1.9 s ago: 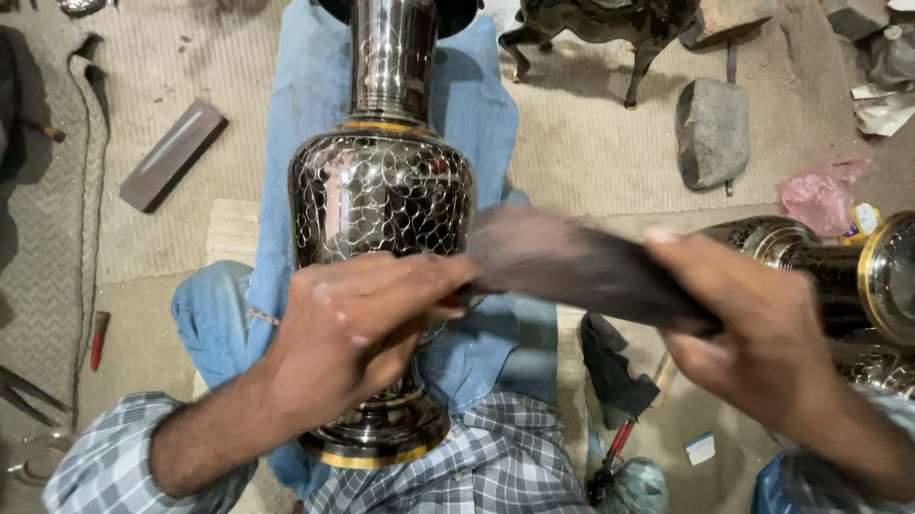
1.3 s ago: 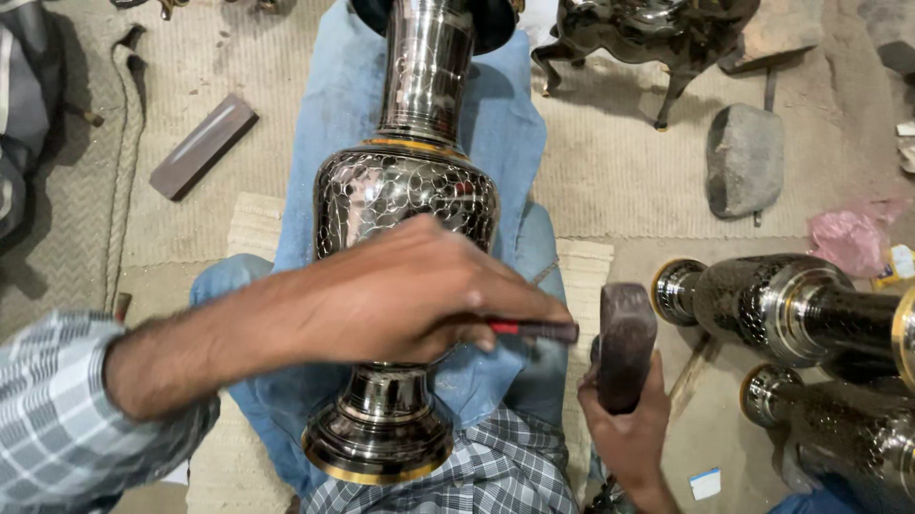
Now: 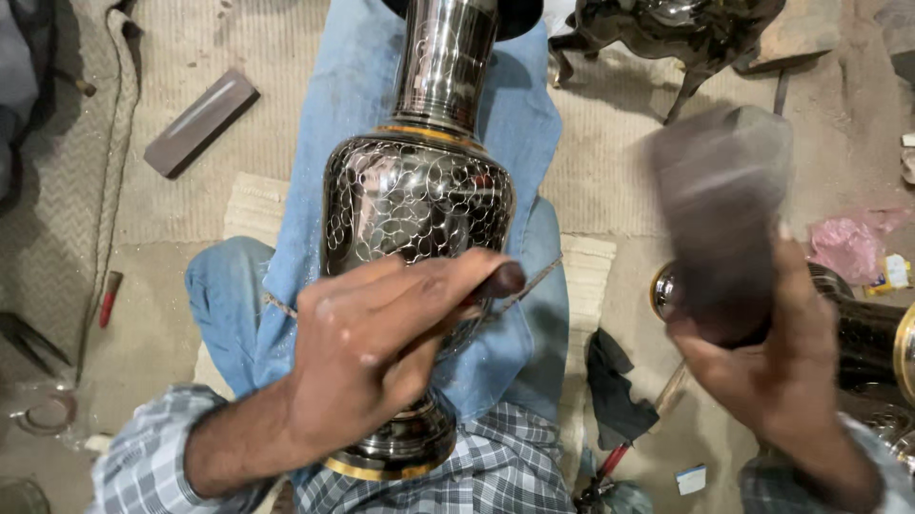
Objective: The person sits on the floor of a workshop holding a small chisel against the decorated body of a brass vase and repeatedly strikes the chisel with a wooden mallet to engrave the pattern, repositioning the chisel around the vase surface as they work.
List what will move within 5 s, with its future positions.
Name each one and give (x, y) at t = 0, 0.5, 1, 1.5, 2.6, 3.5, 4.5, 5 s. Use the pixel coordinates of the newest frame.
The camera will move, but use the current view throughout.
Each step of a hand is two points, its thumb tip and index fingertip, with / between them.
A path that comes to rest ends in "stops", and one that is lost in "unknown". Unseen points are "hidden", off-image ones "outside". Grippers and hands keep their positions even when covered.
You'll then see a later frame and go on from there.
small red-handled chisel: (486, 288) (447, 295) (402, 315) (343, 301) (522, 326) (516, 376) (529, 347) (523, 282)
dark wooden mallet: (718, 231) (604, 255) (593, 238) (549, 293) (737, 465) (661, 459) (648, 402) (702, 280)
left hand: (449, 300)/(494, 252) (442, 305)/(446, 255) (429, 310)/(389, 297) (398, 315)/(327, 281) (501, 354)/(586, 318) (484, 374)/(577, 400) (490, 350)/(566, 352) (467, 292)/(537, 250)
right hand: (677, 310)/(735, 249) (703, 320)/(683, 208) (705, 303)/(677, 208) (724, 318)/(636, 263) (651, 410)/(665, 422) (597, 393)/(632, 400) (599, 382)/(641, 376) (663, 345)/(713, 288)

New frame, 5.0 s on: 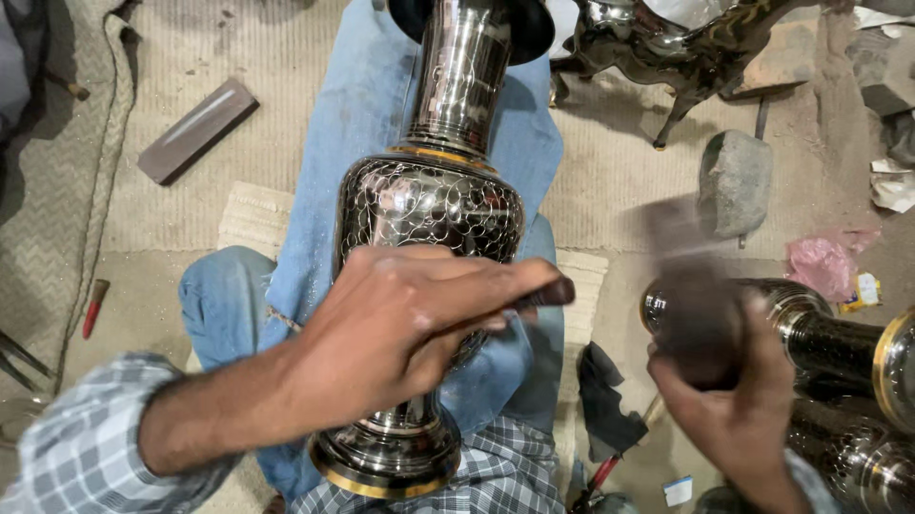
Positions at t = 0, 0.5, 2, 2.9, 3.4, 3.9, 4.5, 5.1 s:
small red-handled chisel: (526, 298) (462, 275) (549, 346) (500, 268) (456, 253) (477, 258) (539, 310) (532, 382)
dark wooden mallet: (692, 297) (659, 230) outside (747, 229) (631, 165) (671, 161) (758, 322) (788, 498)
left hand: (470, 308)/(541, 268) (472, 286)/(471, 223) (511, 365)/(616, 357) (475, 293)/(517, 226) (458, 280)/(459, 206) (481, 285)/(482, 217) (510, 324)/(575, 292) (480, 343)/(591, 399)
right hand: (655, 360)/(703, 305) (719, 333)/(714, 206) (719, 439)/(750, 448) (707, 338)/(738, 247) (718, 264)/(659, 128) (747, 284)/(757, 128) (693, 384)/(766, 323) (649, 410)/(698, 408)

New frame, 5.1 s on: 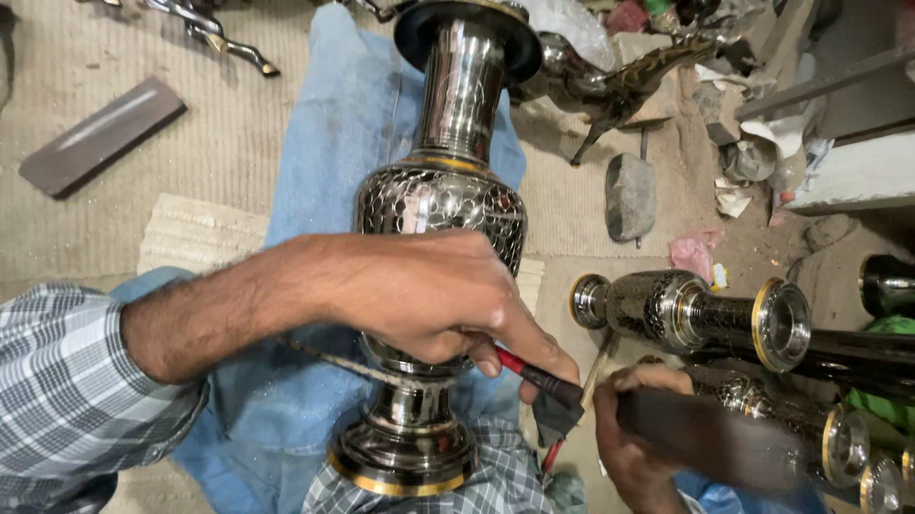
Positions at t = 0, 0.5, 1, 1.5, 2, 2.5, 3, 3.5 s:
small red-handled chisel: (526, 371) (512, 333) (463, 289) (414, 286) (384, 291) (475, 283) (504, 317) (516, 348)
dark wooden mallet: (708, 440) (637, 337) (700, 207) (523, 223) (466, 201) (686, 205) (614, 310) (756, 382)
left hand: (471, 343)/(582, 377) (468, 314)/(547, 318) (453, 307)/(467, 246) (429, 300)/(412, 252) (416, 301)/(380, 257) (476, 308)/(490, 245) (469, 319)/(543, 296) (445, 316)/(554, 326)
right hand: (595, 389)/(635, 381) (638, 360)/(652, 324) (672, 303)/(689, 195) (680, 281)/(594, 155) (663, 284)/(536, 166) (713, 300)/(737, 231) (653, 364)/(684, 302) (623, 360)/(658, 347)

